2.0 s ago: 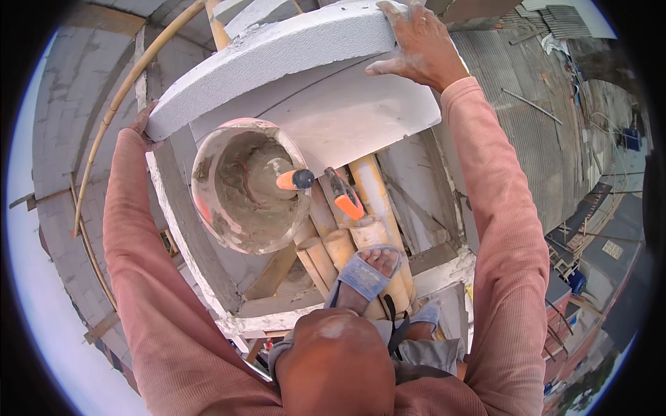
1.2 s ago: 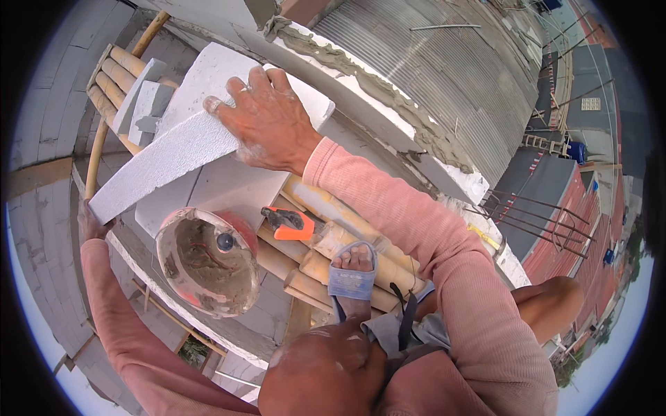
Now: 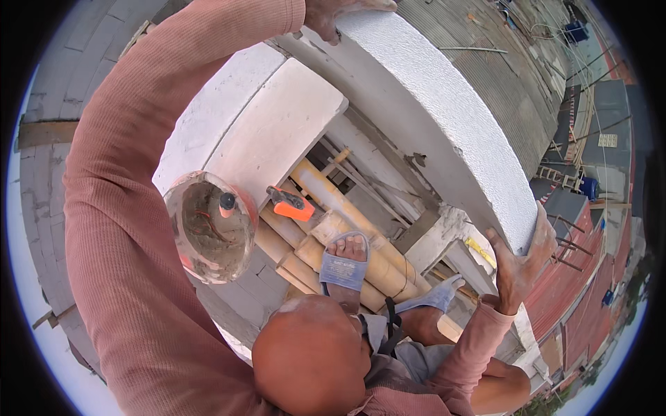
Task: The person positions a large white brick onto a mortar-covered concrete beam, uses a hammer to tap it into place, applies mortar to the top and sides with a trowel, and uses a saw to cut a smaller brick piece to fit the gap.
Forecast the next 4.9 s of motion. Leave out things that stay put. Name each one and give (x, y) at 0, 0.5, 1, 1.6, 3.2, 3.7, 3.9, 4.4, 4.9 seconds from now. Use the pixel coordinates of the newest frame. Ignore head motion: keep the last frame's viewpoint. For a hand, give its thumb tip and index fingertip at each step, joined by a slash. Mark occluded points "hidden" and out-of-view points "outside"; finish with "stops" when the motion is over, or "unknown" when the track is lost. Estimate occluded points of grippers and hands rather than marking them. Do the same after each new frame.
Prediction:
large white brick: (442, 130) (426, 105) (439, 108) (430, 98) (447, 111) (449, 121) (465, 138) (446, 116) (446, 116)
yellow-handled claw hammer: (480, 251) (480, 251) (480, 251) (480, 251) (480, 251) (480, 251) (480, 251) (480, 251) (496, 268)
left hand: (333, 38)/(382, 3) (323, 37)/(373, 3) (320, 45)/(369, 7) (345, 35)/(395, 4) (401, 82)/(426, 28) (426, 112)/(447, 65) (430, 110)/(459, 63) (436, 108)/(467, 66) (442, 121)/(468, 65)
right hand: (491, 235)/(540, 205) (478, 188)/(518, 159) (480, 186)/(520, 157) (487, 191)/(523, 157) (478, 184)/(519, 151) (482, 179)/(522, 148) (496, 188)/(536, 168) (496, 250)/(494, 259) (500, 266)/(495, 267)

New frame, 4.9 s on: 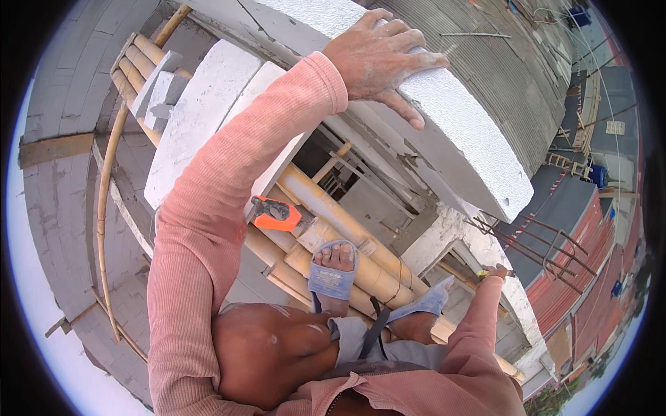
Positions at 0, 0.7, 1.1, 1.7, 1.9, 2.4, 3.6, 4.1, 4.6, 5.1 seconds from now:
yellow-handled claw hammer: (484, 274) (525, 157) (467, 83) (493, 113) (498, 87) (532, 215) (472, 238) (505, 243) (479, 260) (475, 254)
left hand: (408, 124)/(437, 55) (380, 102)/(405, 41) (394, 115)/(423, 52) (380, 108)/(412, 47) (379, 103)/(411, 43) (382, 104)/(414, 43) (391, 110)/(418, 37) (397, 97)/(413, 33) (436, 157)/(466, 95) (429, 146)/(465, 95)
right hand: (498, 261)/(493, 262) (526, 205)/(505, 192) (476, 83)/(473, 80) (476, 96)/(481, 114) (494, 107)/(506, 94) (506, 241)/(517, 237) (489, 238)/(498, 234) (500, 252)/(482, 259) (451, 258)/(451, 253) (448, 241)/(452, 236)

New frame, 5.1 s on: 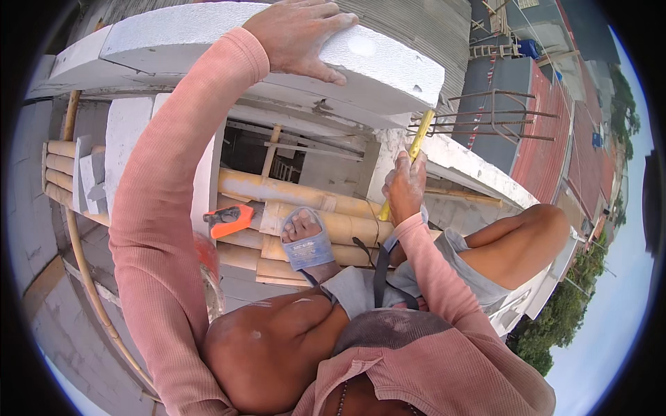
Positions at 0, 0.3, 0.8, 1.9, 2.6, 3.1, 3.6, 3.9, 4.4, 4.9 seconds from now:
yellow-handled claw hammer: (417, 144) (415, 138) (449, 181) outside outside outside outside outside (383, 32) (305, 55)
left hand: (332, 75)/(344, 13) (341, 68)/(353, 15) (329, 75)/(318, 4) (339, 57)/(310, 5) (314, 52)/(309, 2) (322, 54)/outside (317, 35)/outside (306, 26)/(284, 10) (247, 38)/(177, 111) (256, 48)/(181, 95)
right hand: (403, 155)/(405, 149) (406, 160)/(408, 151) (433, 210)/(435, 205) outside outside unknown

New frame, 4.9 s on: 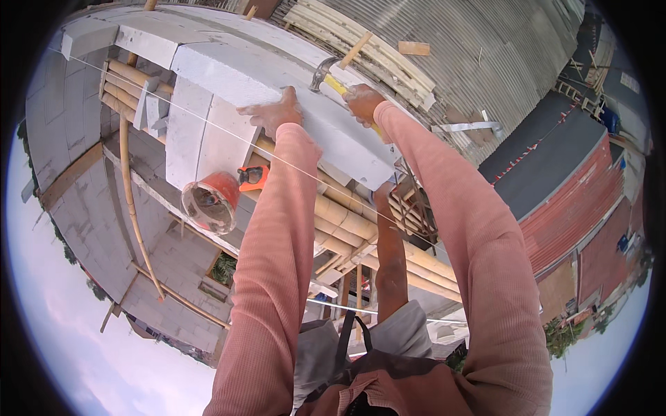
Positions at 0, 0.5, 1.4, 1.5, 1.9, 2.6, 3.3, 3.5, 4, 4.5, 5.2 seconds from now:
yellow-handled claw hammer: (338, 88) (351, 88) (278, 35) (255, 54) (242, 70) (439, 98) (426, 118) (404, 128) (405, 103) (289, 79) (294, 43)
left hand: (294, 92)/(238, 113) (298, 89)/(243, 113) (310, 84)/(253, 104) (308, 83)/(250, 105) (308, 86)/(249, 106) (358, 134)/(294, 140) (363, 137)/(307, 144) (367, 137)/(309, 144) (361, 135)/(302, 144) (343, 131)/(304, 133) (343, 132)/(304, 130)
right hand: (347, 91)/(350, 91) (361, 111)/(357, 109) (301, 58)/(302, 32) (283, 71)/(275, 48) (276, 80)/(268, 62) (442, 106)/(442, 110) (433, 137)/(429, 141) (413, 139)/(412, 146) (414, 121)/(413, 121) (324, 99)/(318, 77) (296, 52)/(300, 59)

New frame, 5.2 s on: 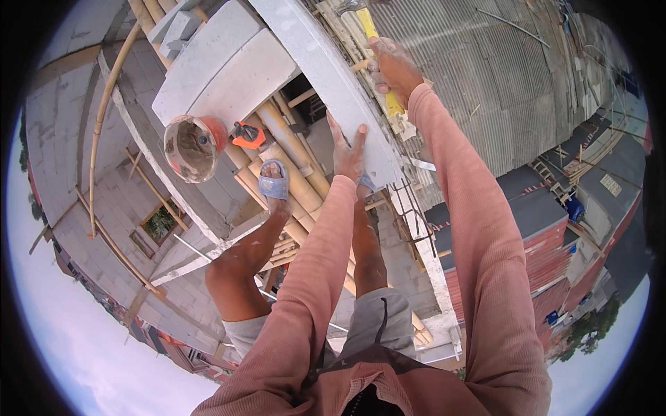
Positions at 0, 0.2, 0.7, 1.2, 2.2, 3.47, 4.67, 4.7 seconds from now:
yellow-handled claw hammer: (371, 33) (356, 43) (408, 99) (426, 123) (509, 195) (219, 88) (195, 124) (195, 124)
trowel with orange and black handle: (203, 140) (203, 140) (203, 140) (203, 140) (203, 140) (203, 140) (190, 148) (189, 150)
left hand: (369, 126)/(327, 110) (367, 126)/(327, 111) (363, 125)/(323, 108) (370, 124)/(341, 109) (354, 128)/(357, 129) (203, 176)/(220, 162) (165, 178)/(182, 168) (165, 182)/(182, 171)
right hand: (371, 41)/(366, 48) (357, 51)/(354, 59) (381, 72)/(375, 61) (406, 103)/(391, 86) (508, 213)/(490, 208) (233, 89)/(231, 77) (202, 141)/(206, 130) (201, 142)/(206, 130)

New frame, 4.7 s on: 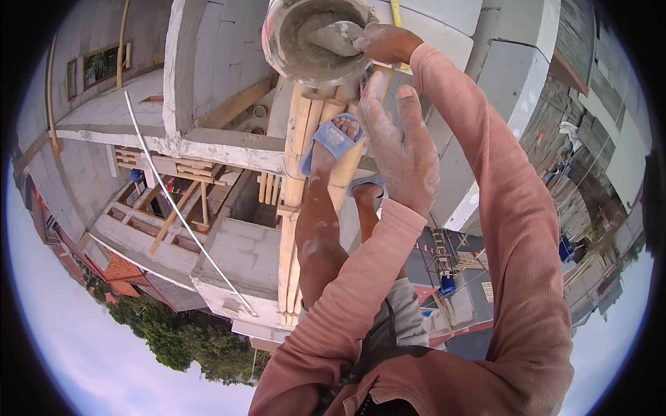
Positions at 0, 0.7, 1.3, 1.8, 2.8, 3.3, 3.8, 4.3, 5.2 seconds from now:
trowel with orange and black handle: (343, 38) (349, 87) (398, 81) (411, 84) (538, 91) (538, 85) (553, 86) (540, 85) (448, 139)
red mortar bucket: (317, 37) (319, 45) (362, 54) (356, 30) (329, 32) (324, 32) (332, 32) (329, 30) (399, 41)
left hand: (407, 92)/(381, 80) (287, 57)/(293, 61) (327, 44)/(315, 40) (310, 33)/(310, 38) (294, 62)/(306, 73) (296, 65)/(302, 82) (303, 71)/(308, 84) (302, 64)/(296, 75) (443, 104)/(406, 85)
right hand: (358, 46)/(365, 39) (365, 138)/(369, 123) (420, 105)/(426, 92) (420, 131)/(426, 114) (529, 116)/(533, 113) (529, 106)/(529, 104) (557, 101)/(547, 96) (545, 105)/(537, 100) (437, 168)/(436, 174)

